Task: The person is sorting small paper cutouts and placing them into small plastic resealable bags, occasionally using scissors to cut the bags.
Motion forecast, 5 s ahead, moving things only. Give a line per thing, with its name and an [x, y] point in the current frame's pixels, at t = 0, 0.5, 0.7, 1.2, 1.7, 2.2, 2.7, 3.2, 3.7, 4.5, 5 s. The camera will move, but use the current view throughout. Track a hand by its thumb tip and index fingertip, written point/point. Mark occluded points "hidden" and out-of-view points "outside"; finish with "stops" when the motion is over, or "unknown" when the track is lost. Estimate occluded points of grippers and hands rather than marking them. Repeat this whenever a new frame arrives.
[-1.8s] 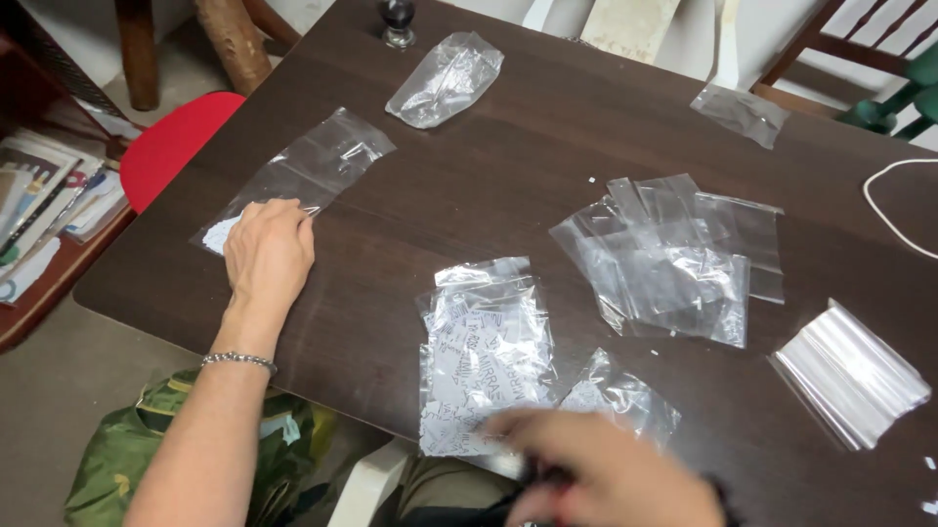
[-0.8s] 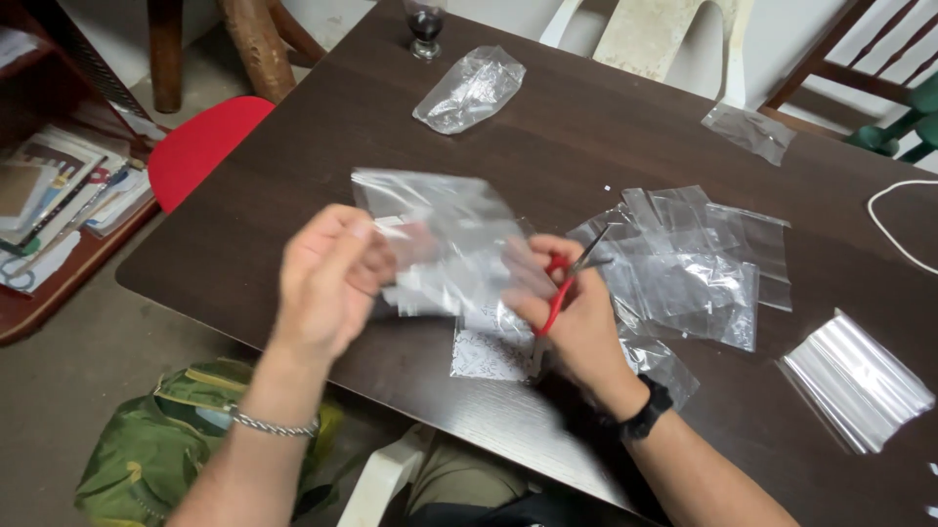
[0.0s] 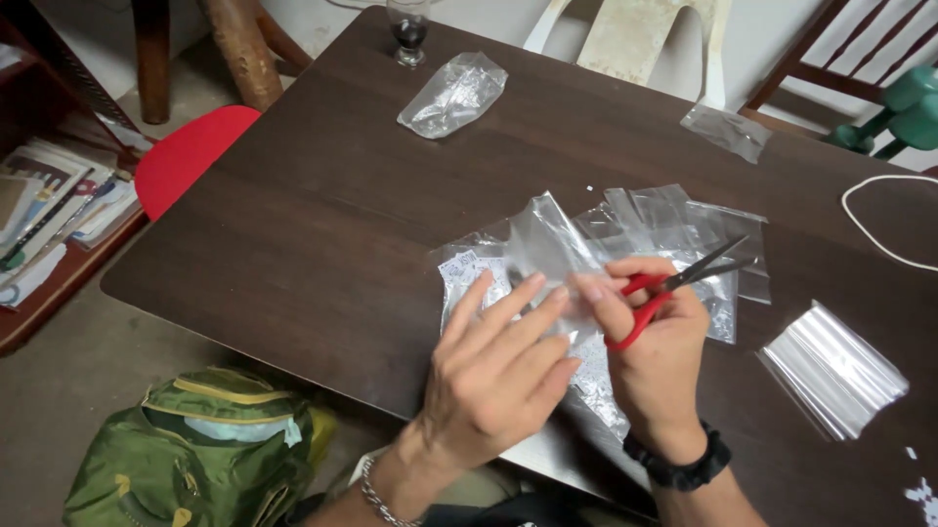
red-handled scissors: [671, 284] [733, 261] [700, 292] [720, 322] [727, 313] [739, 297] [751, 293] [687, 304] [773, 288] [658, 422] [660, 441]
clear bag of paper cutouts: [554, 293] [582, 331] [585, 327] [593, 350] [598, 354] [614, 333] [585, 347] [578, 362] [571, 327] [549, 347] [561, 368]
left hand: [566, 344]/[558, 335] [570, 297]/[556, 273] [572, 283]/[543, 318] [573, 310]/[567, 319] [566, 287]/[541, 304] [569, 373]/[570, 307] [546, 344]/[525, 321] [544, 365]/[552, 317] [541, 354]/[550, 338] [531, 362]/[531, 368] [551, 382]/[551, 381]
right hand: [588, 289]/[607, 271] [637, 298]/[656, 262] [619, 319]/[648, 266] [644, 309]/[661, 294] [640, 319]/[672, 281] [658, 288]/[679, 272] [667, 342]/[681, 268] [625, 324]/[634, 279] [677, 301]/[688, 286] [730, 458]/[612, 473] [755, 486]/[633, 503]

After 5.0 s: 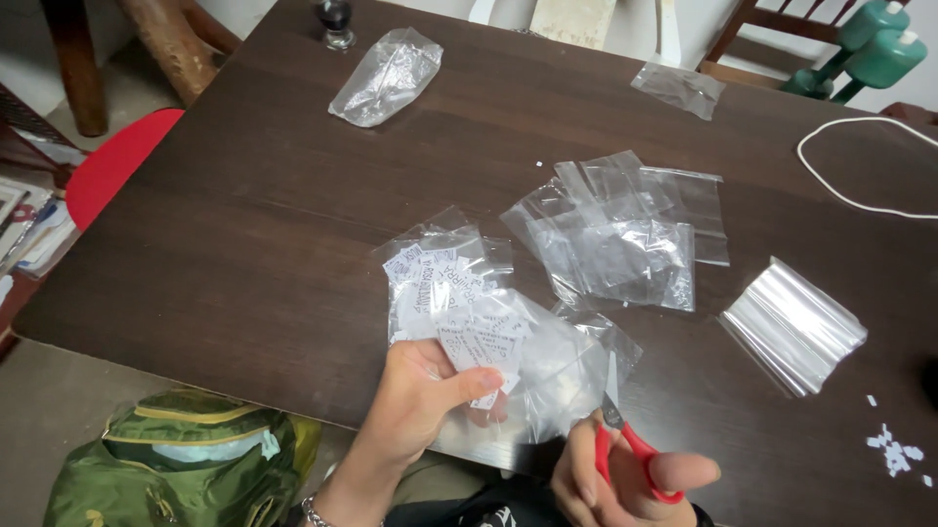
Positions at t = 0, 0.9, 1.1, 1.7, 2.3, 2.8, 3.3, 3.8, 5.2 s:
red-handled scissors: [616, 425] [662, 439] [651, 440] [669, 450] [669, 385] [672, 371] [688, 338] [698, 333] [704, 353]
clear bag of paper cutouts: [513, 359] [553, 373] [545, 389] [561, 392] [556, 368] [567, 299] [572, 306] [575, 329] [578, 336]
left hand: [502, 376]/[505, 373] [534, 397]/[530, 393] [536, 409]/[539, 394] [545, 418]/[538, 415] [540, 402]/[543, 385] [537, 311]/[533, 301] [547, 334]/[532, 327] [563, 357]/[546, 352] [556, 361]/[529, 357]
right hand: [710, 463]/[591, 491] [745, 499]/[627, 506] [738, 506]/[630, 522] [770, 515]/outside [771, 430]/[631, 462] [714, 437]/[618, 429] [784, 402]/[636, 402] [811, 375]/[641, 411] [799, 438]/[661, 424]

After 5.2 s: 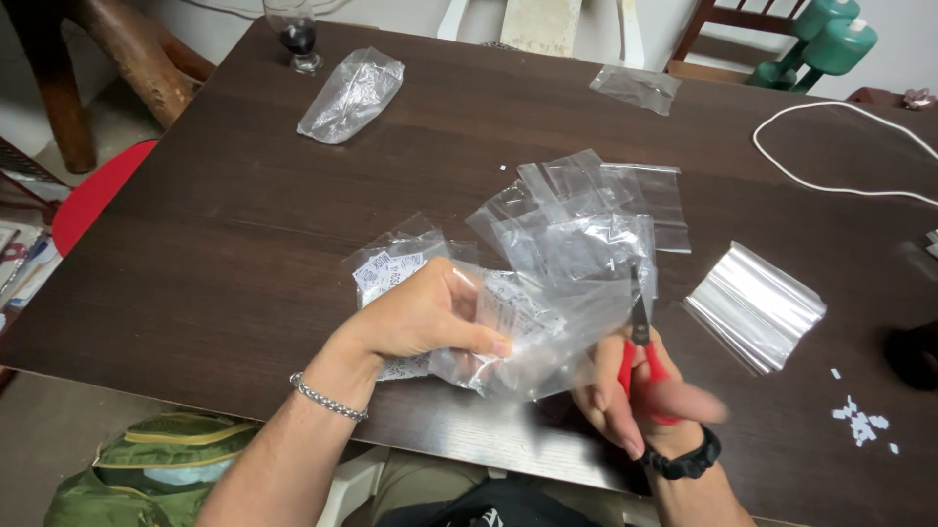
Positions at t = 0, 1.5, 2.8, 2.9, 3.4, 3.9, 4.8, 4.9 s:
red-handled scissors: [639, 334] [701, 144] [650, 378] [675, 383] [600, 451] [479, 378] [271, 253] [271, 253]
clear bag of paper cutouts: [535, 329] [424, 291] [311, 297] stops
small clear bag of paper cutouts: hidden [533, 354] [533, 354] [533, 354] [492, 342] [482, 357] stops
bunch of clear plastic offcuts: [579, 222] [579, 222] [579, 222] [579, 222] [579, 222] [579, 222] [609, 220] [609, 215]
clear plastic bag top: hidden [591, 188] [575, 203] [575, 203] hidden hidden hidden hidden
left hand: [510, 354]/[484, 352] [417, 314]/[437, 311] [444, 373]/[427, 329] [529, 424]/[528, 372] [567, 476]/[537, 367] [408, 329]/[428, 306] [559, 280]/[619, 186] [579, 268]/[636, 189]
right hand: [725, 406]/[604, 405] [628, 187]/[648, 161] [603, 377]/[614, 347] [614, 387]/[627, 358] [560, 455]/[564, 405] [506, 445]/[512, 380] [664, 459]/[657, 449] [666, 467]/[657, 471]

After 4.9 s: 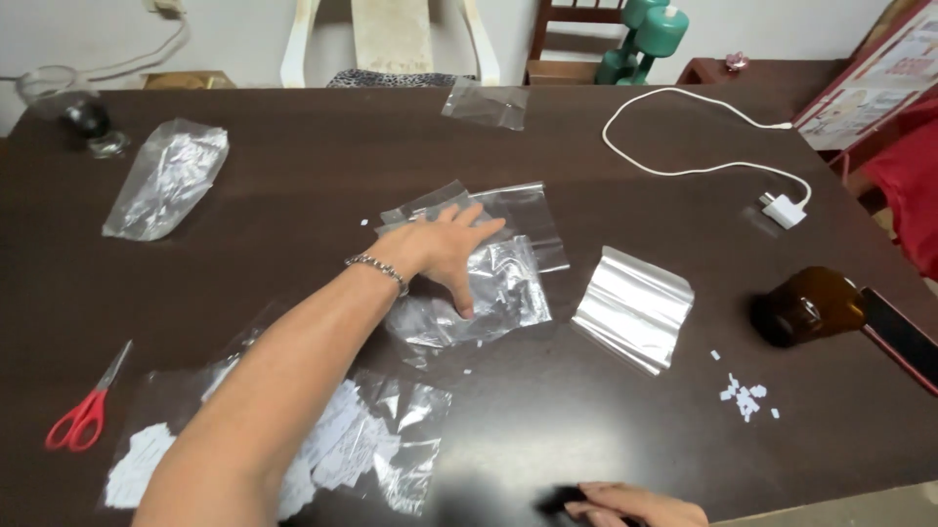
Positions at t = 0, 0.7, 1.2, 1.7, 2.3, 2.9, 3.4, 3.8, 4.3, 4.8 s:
bunch of clear plastic offcuts: [469, 266] [450, 267] [409, 226] [436, 257] [498, 205] [470, 246] [474, 287] [476, 310] stops
small clear plastic piece: [485, 104] [485, 104] [483, 99] [495, 135] [547, 209] [602, 188] [615, 232] [582, 270] [534, 241] [528, 231]
left hand: [462, 318]/[501, 219] [432, 264]/[464, 256] [376, 233]/[412, 234] [438, 249]/[456, 243] [491, 206]/[491, 160] [441, 232]/[444, 216] [447, 267]/[464, 246] [555, 243]/[554, 207] [501, 255]/[484, 220] [466, 235]/[463, 237]
right hand: [591, 501]/[585, 506] [550, 267]/[549, 252] [472, 145]/[478, 128] [517, 163]/[522, 150] [514, 213]/[509, 196] [595, 215]/[605, 203] [609, 240]/[624, 190] [579, 285]/[564, 244] [581, 245]/[602, 182] [594, 217]/[589, 221]

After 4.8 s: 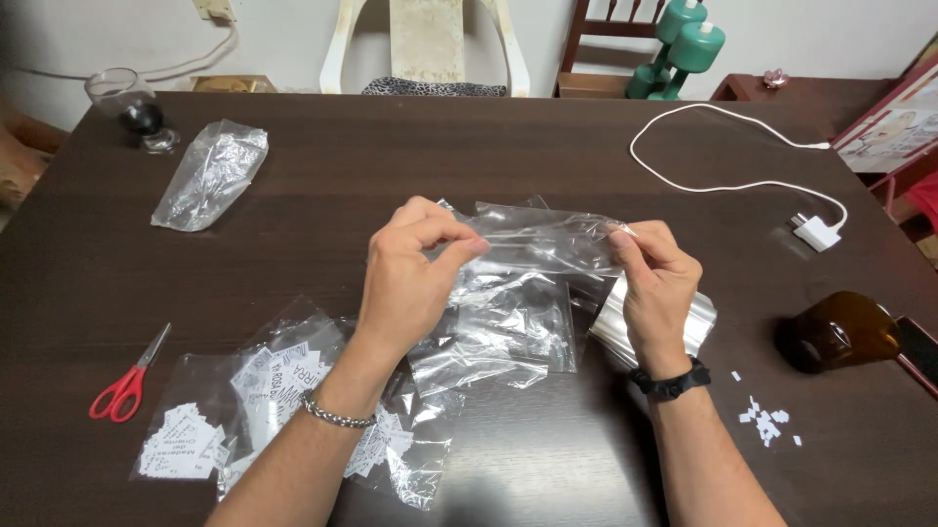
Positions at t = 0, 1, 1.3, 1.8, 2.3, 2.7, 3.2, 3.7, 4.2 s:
bunch of clear plastic offcuts: [491, 322] [491, 322] [491, 322] [480, 282] [487, 295] [489, 272] [470, 239] [538, 317] [528, 357]
small clear plastic piece: [545, 242] [530, 239] [514, 258] hidden hidden hidden hidden hidden hidden
left hand: [485, 242]/[481, 244] [472, 240]/[469, 253] [444, 256]/[432, 264] [465, 364]/[465, 239] [500, 302]/[513, 270] [486, 268]/[490, 251] [474, 230]/[469, 219] [558, 342]/[552, 320] [601, 402]/[612, 324]
right hand: [613, 231]/[608, 235] [590, 244]/[608, 195] [593, 247]/[619, 198] [520, 340]/[531, 235] [506, 292]/[496, 278] [546, 247]/[553, 202] [551, 214]/[568, 204] [564, 290]/[536, 251] [587, 280]/[551, 236]

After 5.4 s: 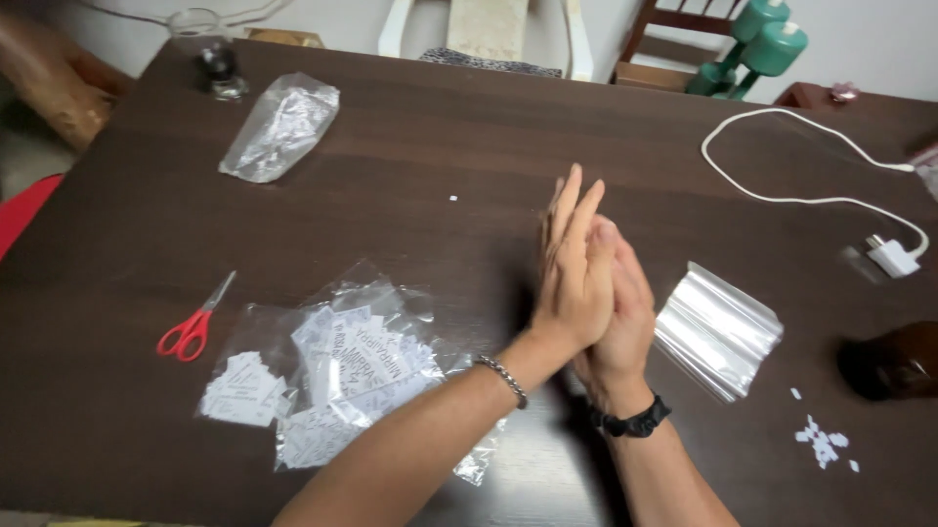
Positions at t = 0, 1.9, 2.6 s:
bunch of clear plastic offcuts: [598, 278] hidden outside
left hand: [599, 236]/[592, 185] outside/[815, 398] outside

